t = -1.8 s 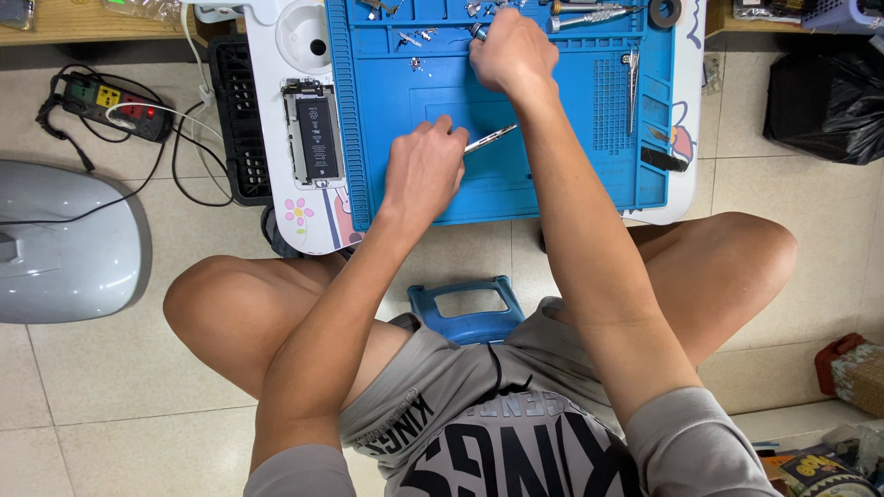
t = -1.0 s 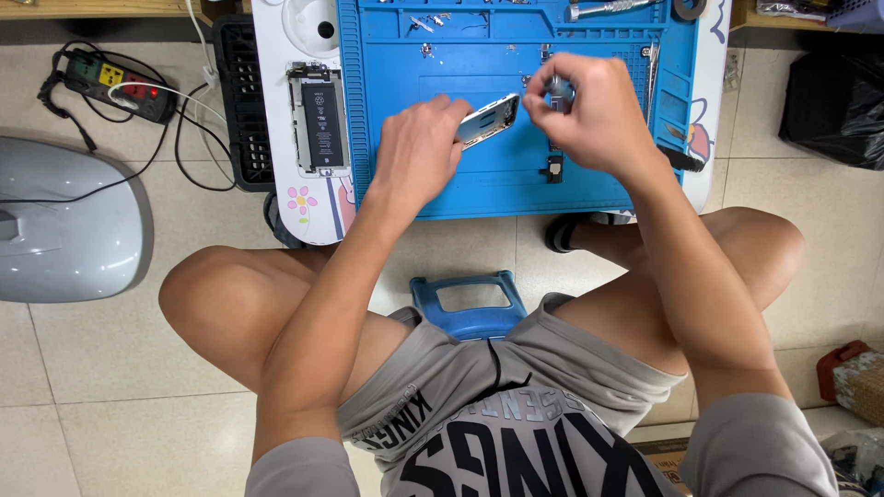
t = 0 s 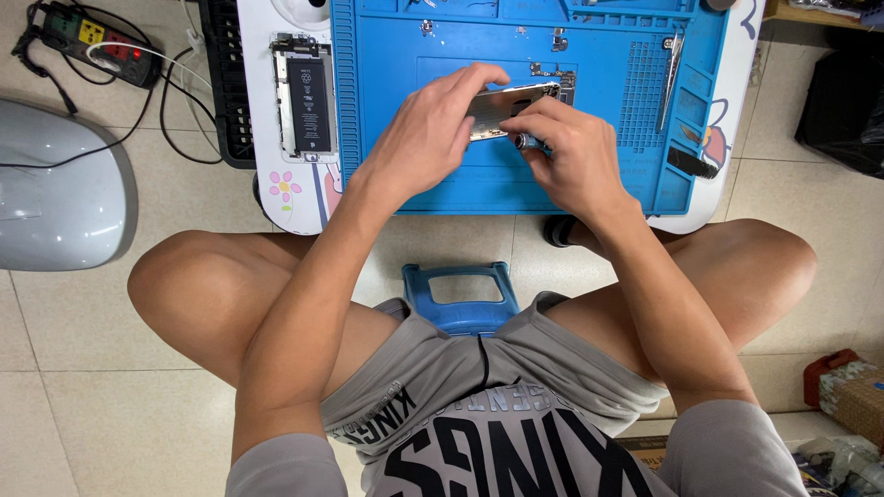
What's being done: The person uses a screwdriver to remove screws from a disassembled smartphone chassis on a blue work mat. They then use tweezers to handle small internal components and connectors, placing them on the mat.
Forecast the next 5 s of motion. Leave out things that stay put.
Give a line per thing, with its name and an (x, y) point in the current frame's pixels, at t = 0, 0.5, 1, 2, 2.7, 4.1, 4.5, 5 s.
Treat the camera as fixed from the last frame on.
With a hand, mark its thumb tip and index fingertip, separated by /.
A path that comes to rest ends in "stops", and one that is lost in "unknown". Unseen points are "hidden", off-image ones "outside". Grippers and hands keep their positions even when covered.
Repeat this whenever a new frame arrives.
blue and silver precision screwdriver: (528, 141) (518, 137) (495, 144) (492, 152) (494, 150) (532, 148) (511, 162) (507, 165)
left hand: (466, 123)/(501, 83) (460, 142)/(505, 90) (458, 136)/(499, 86) (457, 133)/(496, 82) (468, 142)/(501, 79) (459, 132)/(452, 145) (460, 147)/(484, 98) (467, 140)/(472, 128)
right hand: (533, 143)/(505, 125) (512, 140)/(502, 132) (503, 141)/(481, 134) (506, 140)/(477, 134) (503, 143)/(478, 136) (521, 139)/(509, 130) (507, 153)/(498, 146) (511, 150)/(495, 144)

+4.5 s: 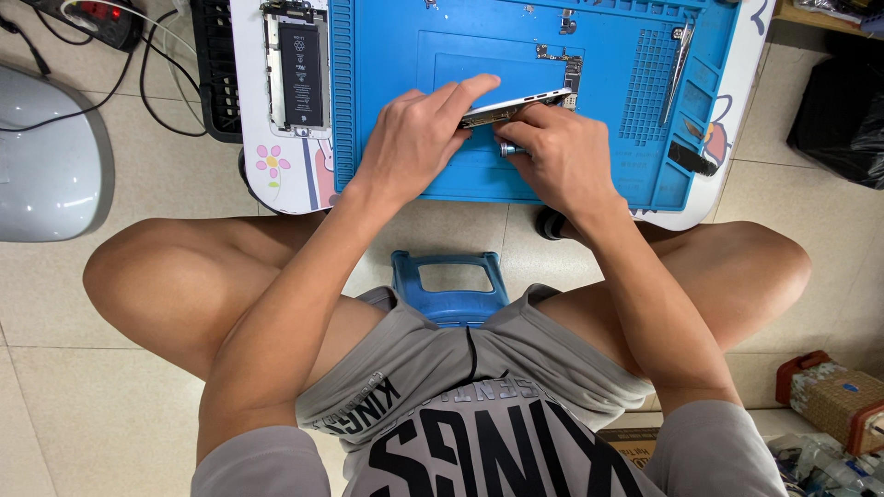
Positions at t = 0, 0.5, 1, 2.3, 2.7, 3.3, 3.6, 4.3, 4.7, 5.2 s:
blue and silver precision screwdriver: (512, 149) (508, 153) (505, 150) (544, 131) (543, 131) (543, 131) (541, 132) (546, 132) (545, 134) (537, 136)
left hand: (461, 130)/(491, 79) (469, 124)/(475, 111) (474, 120)/(476, 113) (481, 118)/(476, 114) (480, 119)/(477, 114) (480, 119)/(477, 114) (478, 121)/(477, 114) (481, 136)/(479, 112) stops
right hand: (509, 140)/(500, 132) (513, 137)/(497, 130) (514, 139)/(497, 126) (509, 114)/(515, 116) (509, 115)/(514, 118) (510, 115)/(515, 118) (507, 116)/(514, 118) (511, 115)/(516, 118) (508, 119)/(515, 121) (501, 123)/(507, 123)

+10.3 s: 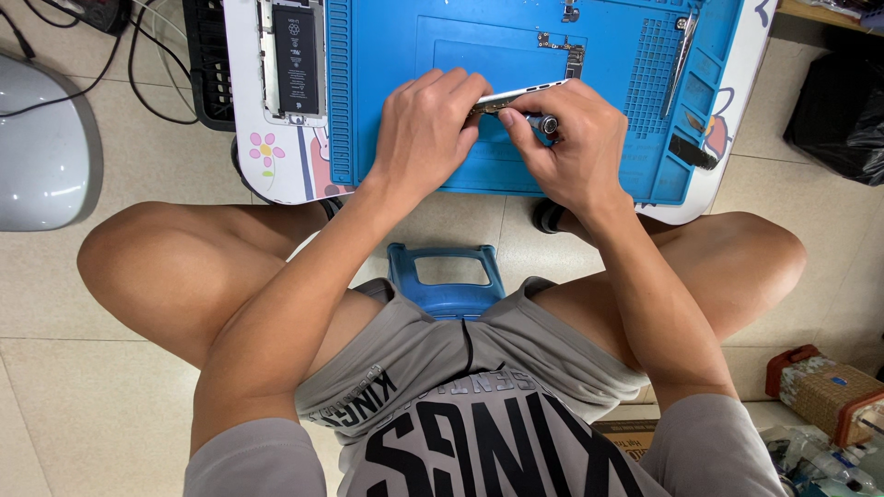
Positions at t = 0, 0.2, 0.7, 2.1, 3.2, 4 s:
blue and silver precision screwdriver: (541, 123) (542, 122) (544, 122) (546, 122) (544, 122) (567, 119)
right hand: (507, 108)/(512, 110) (506, 107)/(512, 110) (507, 105)/(512, 108) (510, 104)/(514, 108) (509, 104)/(513, 109) (527, 96)/(531, 104)

